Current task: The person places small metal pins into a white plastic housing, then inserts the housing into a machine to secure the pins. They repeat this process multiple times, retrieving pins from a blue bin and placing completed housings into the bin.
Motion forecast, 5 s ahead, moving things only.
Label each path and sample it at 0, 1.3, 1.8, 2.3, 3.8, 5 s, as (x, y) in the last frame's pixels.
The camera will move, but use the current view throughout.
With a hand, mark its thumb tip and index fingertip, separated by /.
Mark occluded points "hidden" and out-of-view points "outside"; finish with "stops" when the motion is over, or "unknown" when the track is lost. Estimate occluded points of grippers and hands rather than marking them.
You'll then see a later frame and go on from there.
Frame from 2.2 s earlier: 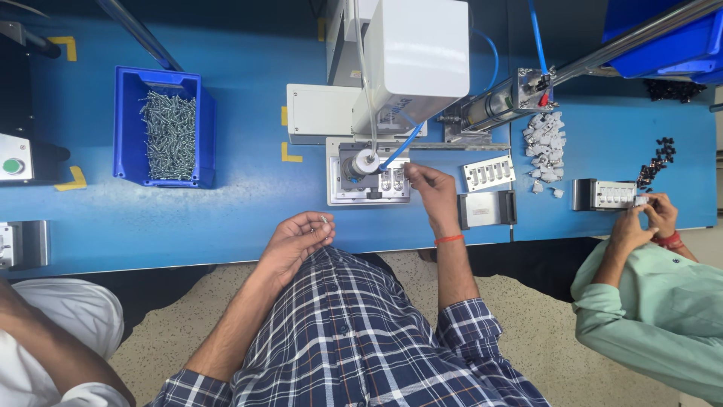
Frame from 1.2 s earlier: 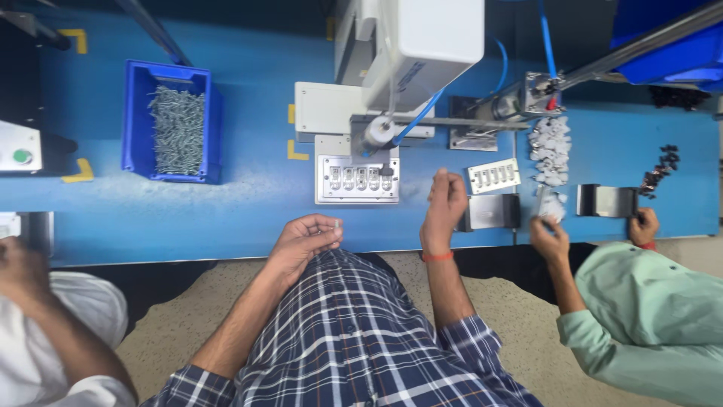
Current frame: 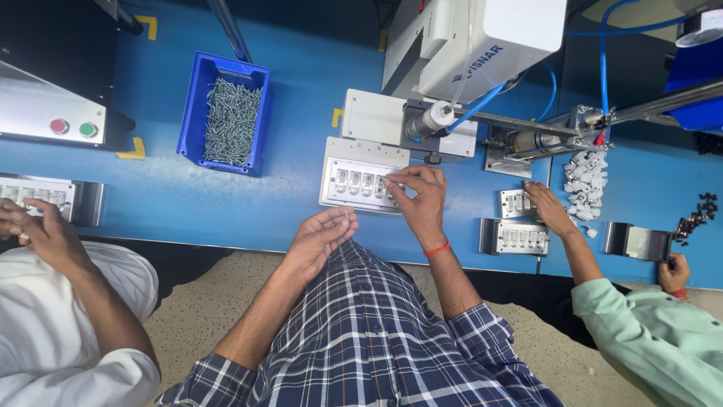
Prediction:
left hand: (345, 221)/(351, 211) (349, 222)/(354, 213) (349, 222)/(354, 214) (355, 226)/(357, 217) (342, 214)/(343, 206) (328, 214)/(342, 200)
right hand: (386, 186)/(389, 179) (390, 178)/(402, 158) (384, 180)/(395, 168) (372, 209)/(375, 197) (377, 186)/(378, 179) (362, 181)/(363, 174)

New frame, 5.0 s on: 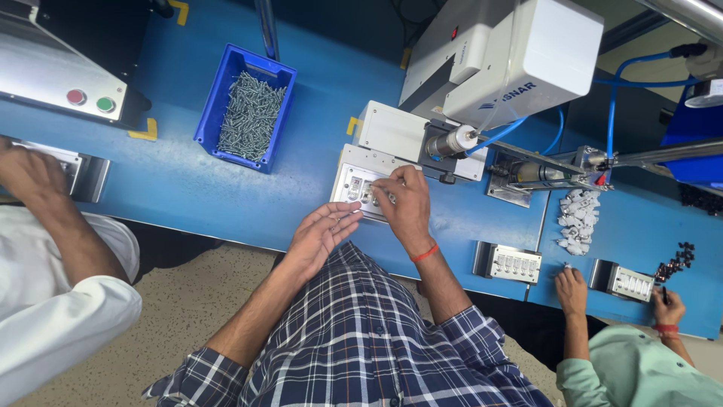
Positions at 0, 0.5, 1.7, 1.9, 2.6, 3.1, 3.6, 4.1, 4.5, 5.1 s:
white five-slot fixture plate: (374, 192) (374, 192) (374, 192) (374, 192) (374, 192) (376, 186) (328, 187) (240, 132) (238, 116) (242, 106)
bunch of small metal pins: (348, 210) (331, 215) hidden hidden hidden hidden hidden hidden hidden hidden
left hand: (336, 219)/(351, 207) (334, 222)/(331, 211) (343, 214)/(344, 202) (334, 219)/(337, 210) (326, 220)/(330, 212) (322, 220)/(325, 211) (321, 208)/(318, 189) (230, 133)/(235, 127) (230, 108)/(233, 104) (221, 156)/(220, 159)
right hand: (373, 191)/(375, 184) (376, 193)/(376, 183) (370, 192)/(373, 182) (367, 186)/(369, 177) (369, 182)/(370, 174) (376, 209)/(381, 166) (323, 210)/(329, 160) (360, 256)/(363, 227) (453, 277)/(471, 246) (493, 267)/(499, 242)

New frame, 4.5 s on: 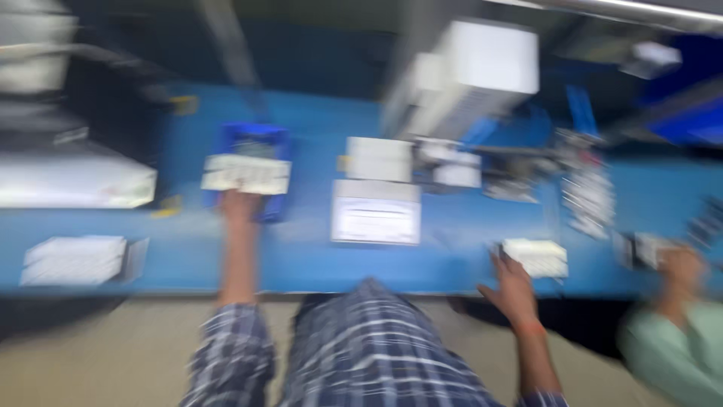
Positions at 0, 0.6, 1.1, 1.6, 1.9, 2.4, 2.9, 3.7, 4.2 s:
white five-slot fixture plate: (535, 258) (529, 259) (390, 220) (367, 212) (371, 215) stops
left hand: (239, 170)/(241, 166) (237, 214)/(236, 216) (343, 236)/(322, 214) (366, 235)/(336, 206) (371, 241)/(336, 210) (358, 247)/(331, 214) (333, 277)/(295, 256) (272, 226)/(258, 213) (249, 218)/(238, 206)
right hand: (479, 286)/(490, 251) (520, 268)/(519, 242) (394, 243)/(394, 204) (370, 235)/(370, 192) (377, 238)/(378, 193) (459, 172)/(468, 152) (458, 98)/(449, 90) (450, 104)/(442, 96) (446, 105)/(447, 92)

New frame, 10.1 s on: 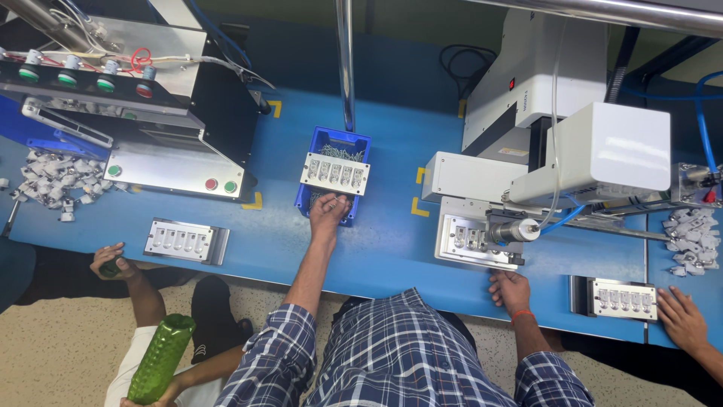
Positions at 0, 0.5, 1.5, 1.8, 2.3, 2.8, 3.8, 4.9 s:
bunch of small metal pins: (339, 203) (366, 238) (533, 285) (540, 294) (496, 293) (473, 288) (468, 288) (441, 268)
left hand: (344, 196)/(337, 190) (365, 233)/(366, 223) (521, 283)/(524, 281) (544, 292)/(549, 293) (505, 291)/(508, 288) (482, 289)/(485, 288) (483, 291)/(486, 289) (447, 271)/(455, 259)
right hand: (493, 264)/(488, 275) (489, 279)/(487, 278) (553, 287)/(550, 279) (573, 259)/(574, 253) (554, 253)/(553, 253) (549, 253)/(553, 250) (549, 263)/(556, 258) (488, 241)/(488, 233)

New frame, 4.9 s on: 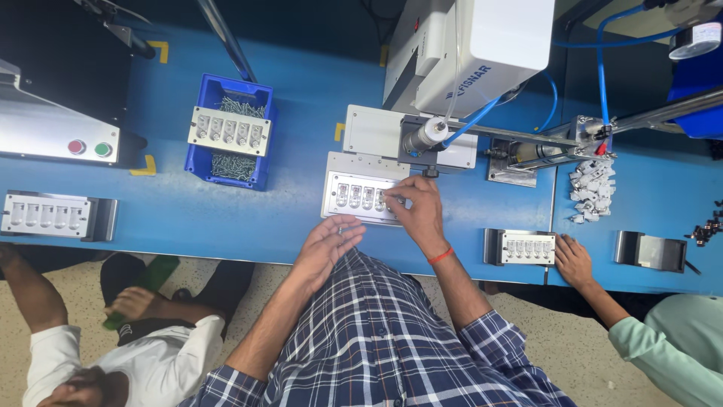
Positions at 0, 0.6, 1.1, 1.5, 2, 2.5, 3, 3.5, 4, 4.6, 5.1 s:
bunch of small metal pins: (340, 230) (340, 226) (348, 233) (352, 229) (336, 232) (341, 231) (359, 238) hidden hidden hidden hidden
left hand: (345, 233)/(355, 219) (343, 233)/(353, 210) (349, 235)/(359, 205) (354, 239)/(363, 212) (342, 231)/(346, 220) (348, 235)/(348, 229) (362, 242)/(350, 233) (341, 240)/(340, 226) (344, 233)/(340, 218) (328, 188)/(325, 175) (338, 186)/(336, 178)
right hand: (387, 200)/(387, 192) (385, 199)/(386, 192) (355, 245)/(352, 226) (373, 222)/(374, 213) (373, 200)/(373, 191) (369, 221)/(367, 206) (363, 242)/(362, 232) (363, 200)/(364, 190) (361, 190)/(364, 182) (410, 216)/(414, 203) (415, 242)/(430, 220)

